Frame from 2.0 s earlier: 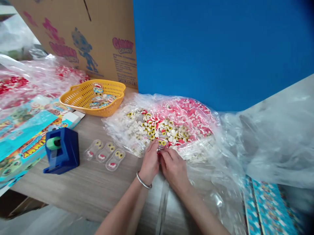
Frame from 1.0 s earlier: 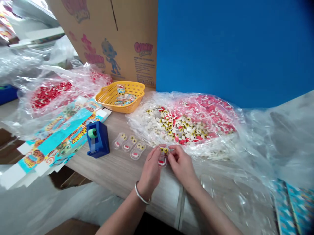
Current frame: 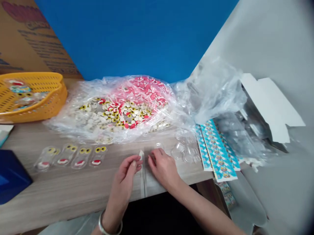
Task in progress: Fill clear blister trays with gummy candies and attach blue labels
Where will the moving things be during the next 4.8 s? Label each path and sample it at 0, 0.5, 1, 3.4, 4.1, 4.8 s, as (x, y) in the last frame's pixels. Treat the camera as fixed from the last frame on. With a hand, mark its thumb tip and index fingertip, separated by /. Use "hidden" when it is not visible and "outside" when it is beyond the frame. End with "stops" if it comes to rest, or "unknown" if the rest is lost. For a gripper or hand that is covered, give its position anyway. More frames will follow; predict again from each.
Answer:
clear blister tray: hidden hidden (200, 156) (104, 120) (107, 123) (108, 125)
left hand: (134, 162)/(137, 158) (169, 155)/(170, 153) (182, 156)/(181, 154) (115, 124)/(117, 123) (112, 123)/(116, 122) (115, 124)/(119, 121)
right hand: (150, 158)/(150, 158) (179, 162)/(176, 159) (190, 158)/(194, 154) (119, 125)/(118, 127) (122, 112)/(118, 112) (122, 132)/(121, 137)

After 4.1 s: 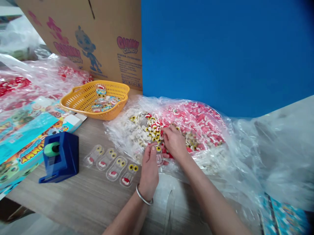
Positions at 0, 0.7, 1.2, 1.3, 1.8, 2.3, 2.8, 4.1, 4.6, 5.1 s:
clear blister tray: (158, 155) (160, 155) (174, 176) (177, 181) (191, 219) (184, 216) outside (78, 186) stops
clear blister lid: hidden hidden hidden (226, 226) (230, 230) (214, 233) outside hidden hidden hidden
right hand: (166, 134)/(161, 131) (163, 160)/(160, 166) (185, 212)/(179, 204) outside outside/(220, 234) outside outside outside outside/(223, 229) outside

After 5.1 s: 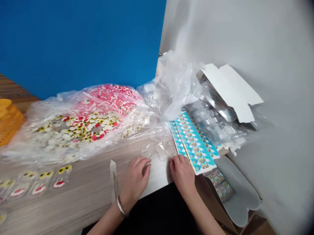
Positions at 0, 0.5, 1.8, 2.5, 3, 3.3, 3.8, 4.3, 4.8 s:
clear blister tray: (147, 160) (88, 152) (79, 141) (77, 140) (75, 140) (73, 140) (73, 141) (68, 140) (67, 143)
red and white teeth gummy: hidden hidden hidden hidden hidden hidden hidden (80, 143) (71, 148)
left hand: (153, 166)/(153, 162) (92, 144)/(103, 139) (90, 136)/(94, 137) (90, 134)/(96, 136) (79, 135)/(92, 136) (78, 135)/(93, 135) (77, 136)/(91, 136) (72, 136)/(90, 136) (77, 137)/(90, 135)
right hand: (174, 161)/(173, 164) (114, 153)/(109, 153) (111, 129)/(112, 130) (97, 135)/(97, 138) (96, 126)/(100, 128) (98, 131)/(98, 132) (107, 124)/(107, 125) (95, 141)/(90, 142) (91, 142)/(87, 145)

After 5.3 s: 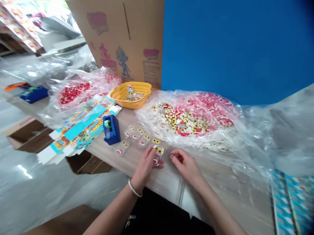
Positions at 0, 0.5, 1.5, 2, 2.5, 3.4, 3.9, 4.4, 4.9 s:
clear blister tray: (157, 155) (134, 156) stops
clear blister tray: hidden hidden hidden (245, 184) (244, 179) (218, 180) (183, 140) stops
red and white teeth gummy: (155, 161) hidden hidden hidden (131, 161) stops
left hand: (157, 148)/(158, 149) (134, 156)/(133, 151) (147, 161)/(141, 150) (239, 197)/(244, 193) (245, 178)/(243, 176) (216, 173)/(214, 163) (180, 132)/(181, 128) (179, 131)/(183, 131) (182, 132)/(184, 134)
right hand: (172, 156)/(171, 155) (177, 178)/(175, 179) (224, 196)/(219, 192) (261, 184)/(255, 182) (247, 195)/(237, 186) (221, 197)/(215, 191) (196, 132)/(191, 132) (187, 132)/(184, 131) (190, 128)/(186, 128)

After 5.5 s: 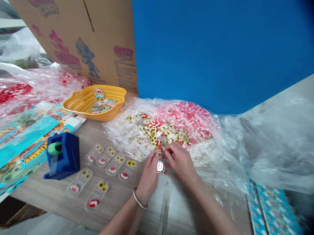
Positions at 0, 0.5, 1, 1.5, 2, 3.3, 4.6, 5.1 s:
clear blister tray: (160, 161) (159, 161) (151, 157) (155, 158) (159, 163) (142, 177) stops
red and white teeth gummy: hidden hidden (159, 143) (154, 162) (157, 168) (140, 183) stops
left hand: (160, 154)/(162, 151) (159, 154)/(160, 150) (149, 151)/(150, 146) (149, 154)/(153, 150) (154, 157)/(160, 153) (129, 199)/(132, 198) (121, 221)/(122, 203) (73, 198)/(74, 189)
right hand: (166, 149)/(165, 152) (171, 153)/(168, 153) (161, 146)/(161, 147) (154, 171)/(152, 170) (161, 172)/(158, 171) (154, 174)/(150, 177) (176, 214)/(172, 202) (163, 216)/(159, 206)

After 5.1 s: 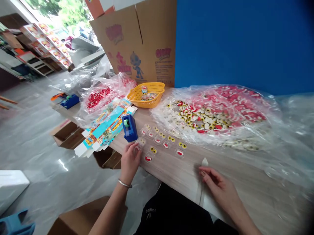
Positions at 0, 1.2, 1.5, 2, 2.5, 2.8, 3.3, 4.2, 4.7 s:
clear blister lid: hidden hidden hidden hidden (283, 199) (237, 182) (183, 151) (183, 147) (187, 149)
left hand: (140, 149)/(139, 145) (149, 157)/(146, 152) (150, 157)/(146, 152) (167, 160)/(163, 152) (245, 192)/(247, 188) (232, 176)/(223, 168) (179, 154)/(175, 148) (183, 155)/(179, 146) unknown
right hand: (202, 174)/(198, 171) (204, 174)/(199, 170) (204, 173)/(199, 170) (210, 176)/(204, 172) (279, 208)/(283, 203) (229, 186)/(234, 180) (188, 150)/(187, 148) (189, 145)/(187, 145) (285, 190)/(280, 183)

